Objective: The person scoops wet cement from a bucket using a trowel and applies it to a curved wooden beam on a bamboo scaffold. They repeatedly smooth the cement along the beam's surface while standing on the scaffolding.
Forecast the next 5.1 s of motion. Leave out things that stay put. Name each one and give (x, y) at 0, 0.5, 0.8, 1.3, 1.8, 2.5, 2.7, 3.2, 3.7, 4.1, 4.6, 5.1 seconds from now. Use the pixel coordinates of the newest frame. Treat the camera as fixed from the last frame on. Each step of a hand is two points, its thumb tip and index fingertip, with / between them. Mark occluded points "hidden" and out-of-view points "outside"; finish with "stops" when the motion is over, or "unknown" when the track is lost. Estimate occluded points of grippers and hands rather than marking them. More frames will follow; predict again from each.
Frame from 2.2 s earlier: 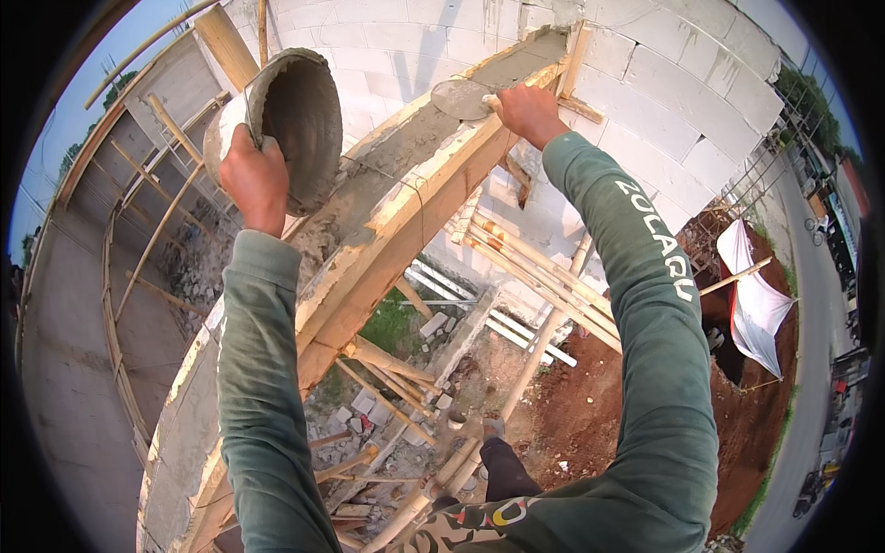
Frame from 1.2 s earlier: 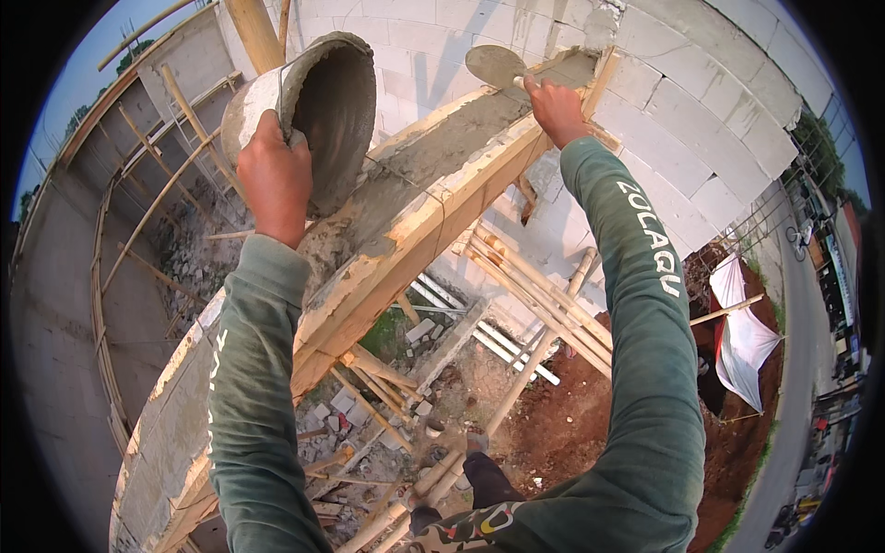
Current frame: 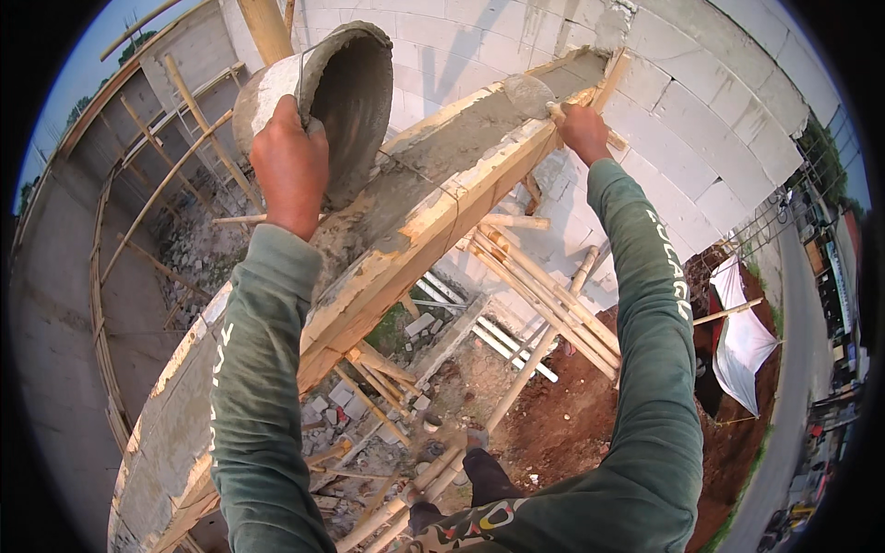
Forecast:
cement-coated bucket: (317, 113) (318, 112) (320, 111) (317, 113) (323, 114) (328, 109) (320, 112) (325, 115) (319, 111) (332, 114) (324, 115) (216, 164)
oval trowel with wooden handle: (535, 100) (543, 97) (531, 108) (543, 94) (496, 101) (466, 149) (460, 155) (512, 108) (363, 85) (387, 138) (459, 167) (459, 167)
left hand: (308, 124)/(299, 122) (310, 122)/(299, 118) (311, 123)/(300, 117) (308, 125)/(296, 116) (317, 120)/(305, 112) (321, 113)/(313, 109) (308, 117)/(298, 115) (308, 128)/(296, 115) (299, 130)/(291, 107) (294, 140)/(288, 114) (278, 139)/(272, 115) (128, 223)/(124, 208)
right hand: (567, 111)/(574, 108) (571, 103)/(572, 105) (552, 106)/(567, 114) (562, 100)/(566, 96) (528, 114)/(532, 104) (511, 174)/(512, 155) (509, 187)/(506, 160) (540, 128)/(546, 118) (398, 127)/(395, 107) (447, 170)/(440, 142) (479, 230)/(490, 197) (484, 222)/(497, 193)

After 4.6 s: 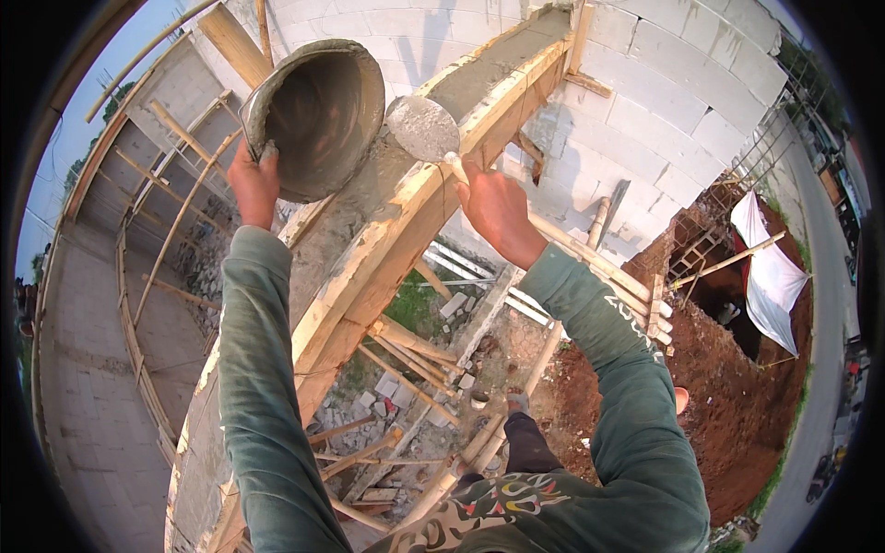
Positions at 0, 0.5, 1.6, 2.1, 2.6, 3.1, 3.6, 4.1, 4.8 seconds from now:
cement-coated bucket: (312, 120) (225, 184) outside outside outside (543, 535) (504, 505) hidden hidden
oval trowel with wooden handle: (431, 137) (434, 137) (148, 456) (144, 429) (140, 436) (136, 437) (140, 441) (142, 416) (157, 377)
left hand: (272, 148)/(263, 130) (157, 242)/(151, 232) outside outside outside (559, 540)/(567, 530) (549, 536)/(573, 530) outside outside
right hand: (461, 188)/(466, 157) (466, 180)/(473, 153) (199, 485)/(187, 465) (205, 468)/(195, 447) (197, 460)/(192, 437) (191, 446)/(183, 423) (195, 453)/(185, 434) (200, 441)/(194, 421) (210, 416)/(206, 391)

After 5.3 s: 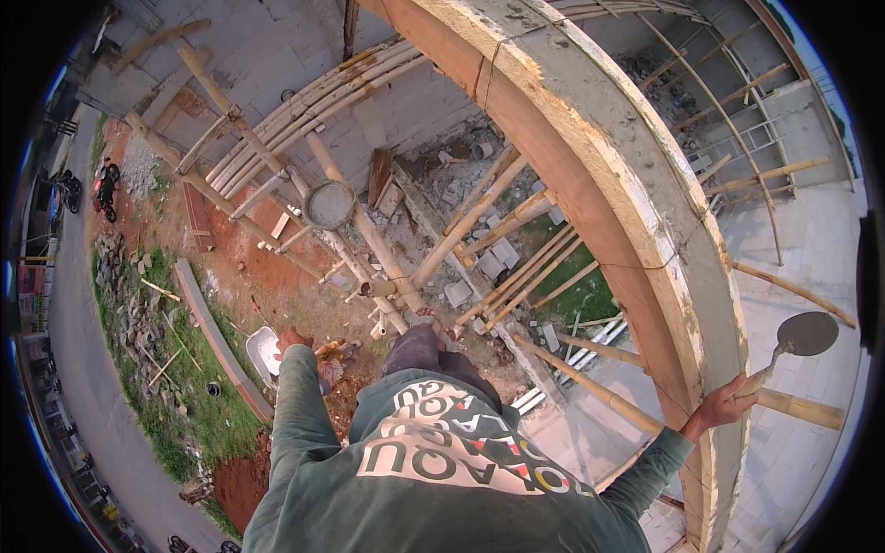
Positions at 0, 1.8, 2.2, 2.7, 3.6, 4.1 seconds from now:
oval trowel with wooden handle: (796, 343) hidden hidden hidden outside outside
cement-coated bucket: (329, 206) (329, 206) (329, 206) (330, 207) (298, 172) (267, 108)
left hand: (312, 339)/(294, 329) (366, 217)/(355, 214) (371, 215)/(354, 212) (327, 210)/(328, 224) (284, 178)/(286, 187) (259, 112)/(259, 120)

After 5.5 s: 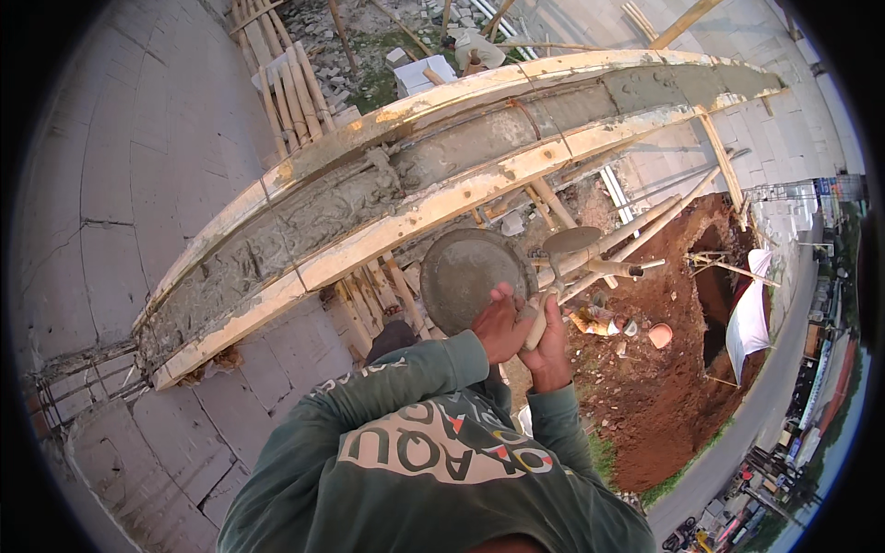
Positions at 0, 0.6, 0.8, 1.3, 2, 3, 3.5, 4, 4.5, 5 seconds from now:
oval trowel with wooden handle: (563, 259) (583, 337) (630, 348) (855, 332) hidden outside outside outside (523, 41) (520, 32)
cement-coated bucket: (477, 282) (529, 334) (564, 358) (663, 331) outside (426, 19) (440, 31) (445, 38) (458, 45) (459, 51)
left hand: (538, 316)/(518, 299) (424, 366)/(430, 309) (392, 347)/(433, 282) (581, 121)/(562, 146) outside outside (434, 24)/outside outside outside (439, 2)/outside
right hand: (548, 296)/(531, 305) (556, 340)/(552, 342) (595, 358)/(593, 359) (827, 362)/(810, 378) unknown

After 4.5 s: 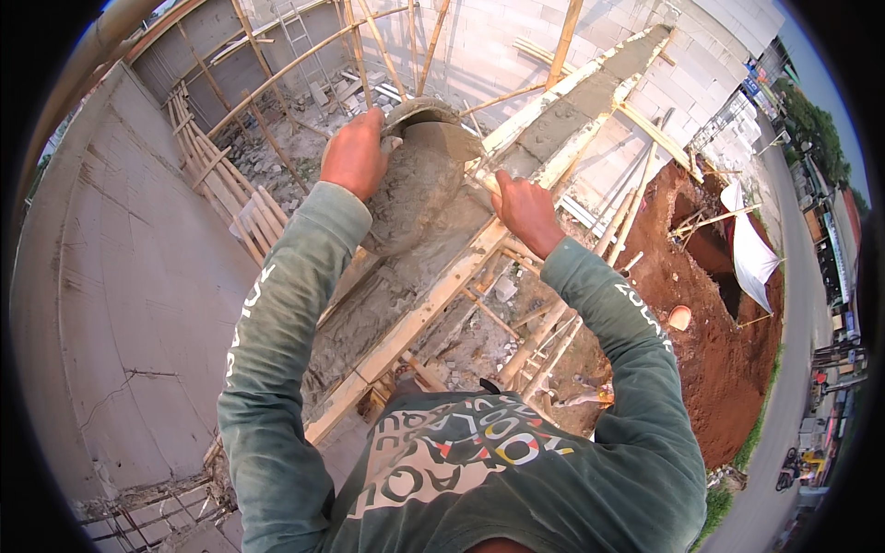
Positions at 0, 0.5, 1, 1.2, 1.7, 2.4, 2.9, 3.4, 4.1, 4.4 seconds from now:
oval trowel with wooden handle: (451, 148) (447, 147) (444, 176) (470, 186) (496, 215) (332, 62) (560, 96) (762, 222) (653, 430) (669, 423)
cement-coated bucket: (412, 176) (415, 179) (414, 185) (414, 182) (398, 174) (386, 176) (400, 119) (671, 301) (605, 426) (624, 409)
left hand: (393, 142)/(376, 127) (388, 148)/(375, 129) (380, 156)/(380, 138) (392, 150)/(377, 132) (349, 143)/(339, 129) (329, 184)/(327, 133) (268, 63)/(311, 80) (502, 108)/(481, 113) (452, 124)/(440, 127) (447, 125)/(435, 130)
right hand: (495, 197)/(505, 180) (507, 198)/(516, 179) (492, 216)/(488, 191) (528, 218)/(522, 195) (551, 228)/(537, 210) (309, 105)/(314, 123) outside (746, 244)/(734, 252) (635, 427)/(629, 429) (653, 418)/(646, 420)

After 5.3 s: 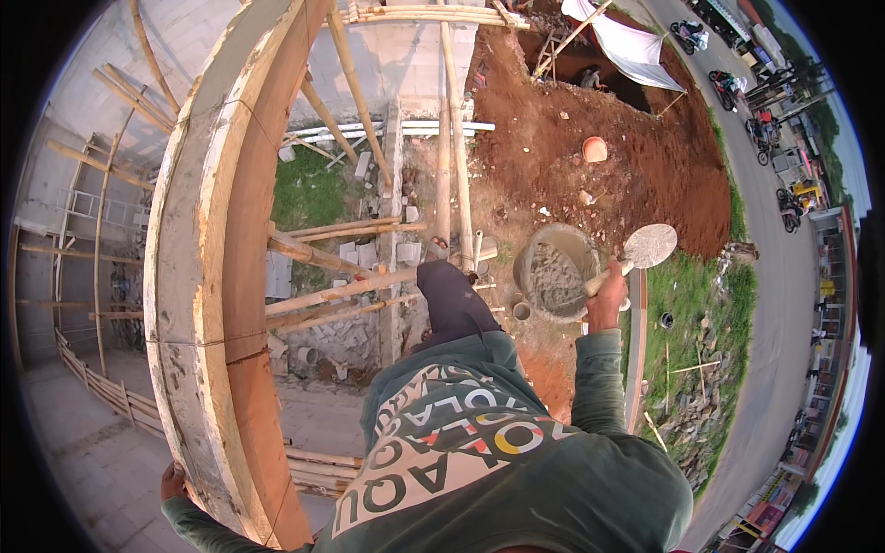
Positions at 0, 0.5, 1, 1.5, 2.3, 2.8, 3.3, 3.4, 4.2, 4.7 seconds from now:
oval trowel with wooden handle: (640, 253) (618, 180) (640, 132) (617, 83) outside outside outside outside outside outside
cement-coated bucket: (559, 272) (553, 199) (569, 135) (560, 99) (521, 14) (514, 8) outside outside outside outside
left hand: (175, 461)/(181, 457) (97, 237)/(103, 252) (179, 104)/(173, 125) (171, 121)/(168, 144) (218, 2)/(214, 12) outside/(241, 7) (238, 6)/(232, 13) (240, 3)/(236, 11) (236, 18)/(230, 24) outside
right hand: (612, 260)/(608, 262) (593, 183)/(590, 187) (621, 134)/(618, 138) (596, 81)/(593, 88) outside/(546, 4) outside/(536, 3) outside outside outside outside

